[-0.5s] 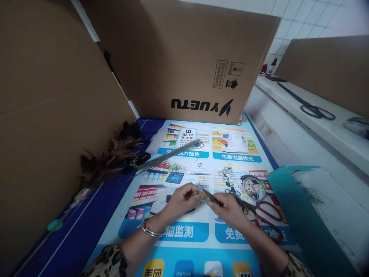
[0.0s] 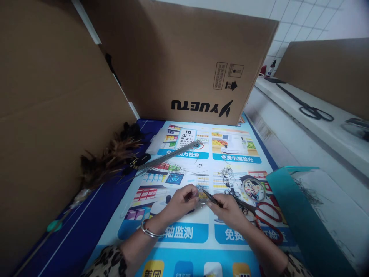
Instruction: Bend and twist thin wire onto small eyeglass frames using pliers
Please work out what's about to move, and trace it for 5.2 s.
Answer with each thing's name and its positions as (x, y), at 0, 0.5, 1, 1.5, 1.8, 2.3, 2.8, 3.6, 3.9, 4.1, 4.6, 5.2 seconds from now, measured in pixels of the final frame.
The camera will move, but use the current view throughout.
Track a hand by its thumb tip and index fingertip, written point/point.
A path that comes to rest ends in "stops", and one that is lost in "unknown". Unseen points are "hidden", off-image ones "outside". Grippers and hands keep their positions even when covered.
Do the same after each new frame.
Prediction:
small wire eyeglass frame: (201, 196) (202, 197) (202, 198) (200, 195) (200, 196) (200, 196) (200, 196) (201, 203) (200, 204) (200, 205) (199, 210) (198, 209)
left hand: (198, 198)/(196, 198) (198, 196)/(199, 196) (199, 198)/(198, 201) (197, 194)/(196, 197) (197, 195)/(196, 198) (196, 196)/(196, 198) (196, 196)/(197, 198) (200, 200)/(196, 203) (200, 201)/(197, 203) (200, 200)/(197, 203) (201, 205)/(199, 205) (200, 201)/(197, 203)

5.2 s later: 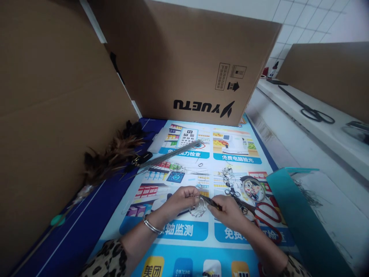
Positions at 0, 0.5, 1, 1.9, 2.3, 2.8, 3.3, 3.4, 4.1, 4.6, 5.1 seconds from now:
left hand: (201, 199)/(197, 201) (202, 203)/(199, 203) (200, 201)/(197, 202) (202, 204)/(199, 204) (202, 202)/(201, 201) (201, 202)/(200, 202) (201, 201)/(199, 197) (201, 201)/(199, 197) (201, 201)/(199, 198) (201, 202)/(200, 199) (201, 204)/(202, 194)

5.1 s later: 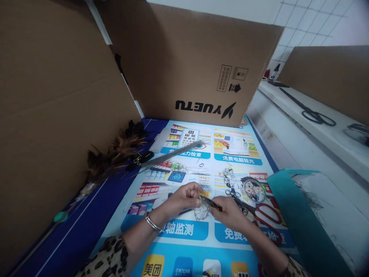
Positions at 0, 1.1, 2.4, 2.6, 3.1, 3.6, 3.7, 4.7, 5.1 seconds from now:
small black and yellow pliers: (212, 203) (212, 202) (210, 191) (211, 191) (214, 195) (214, 198) stops
small wire eyeglass frame: (202, 209) (203, 208) (199, 198) stops
left hand: (202, 203)/(203, 194) (202, 202)/(200, 200) (198, 192)/(196, 195) (199, 192)/(197, 194) (198, 193)/(198, 192) (200, 196)/(197, 191) stops
right hand: (210, 207)/(218, 212) (210, 205)/(218, 212) (213, 193)/(217, 193) (213, 194)/(218, 195) (213, 198)/(219, 204) (213, 203)/(220, 209) (214, 203)/(221, 209) (211, 204)/(220, 209) (211, 202)/(219, 209)

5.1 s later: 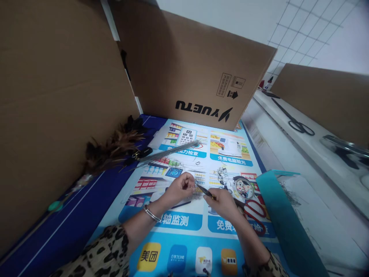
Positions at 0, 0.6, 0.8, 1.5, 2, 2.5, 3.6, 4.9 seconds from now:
right hand: (206, 196)/(213, 202) (206, 196)/(213, 201) (205, 196)/(213, 202) (202, 198)/(210, 204) (204, 196)/(211, 201) (204, 195)/(211, 202) (202, 193)/(208, 199) (205, 194)/(205, 195)

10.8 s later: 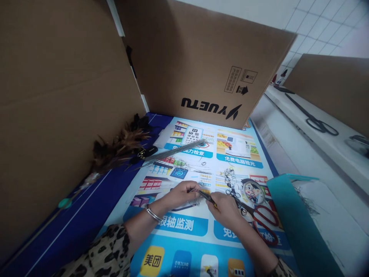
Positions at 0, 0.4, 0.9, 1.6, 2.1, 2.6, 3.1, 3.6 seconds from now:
small black and yellow pliers: (210, 199) (210, 199) (210, 199) (212, 196) (211, 196) (219, 194) (230, 172) (217, 171)
small wire eyeglass frame: (199, 196) (200, 196) (201, 196) (202, 194) (201, 196) (206, 204) (201, 184) (195, 176)
left hand: (201, 194)/(200, 196) (201, 195)/(200, 197) (201, 194)/(199, 197) (201, 191)/(201, 195) (199, 190)/(201, 193) (207, 196)/(211, 196) (204, 172)/(208, 174) (194, 167)/(199, 170)
right hand: (210, 201)/(214, 204) (210, 201)/(214, 205) (209, 201)/(214, 204) (210, 198)/(214, 202) (210, 198)/(213, 201) (216, 200)/(221, 206) (227, 178)/(222, 165) (220, 177)/(218, 170)

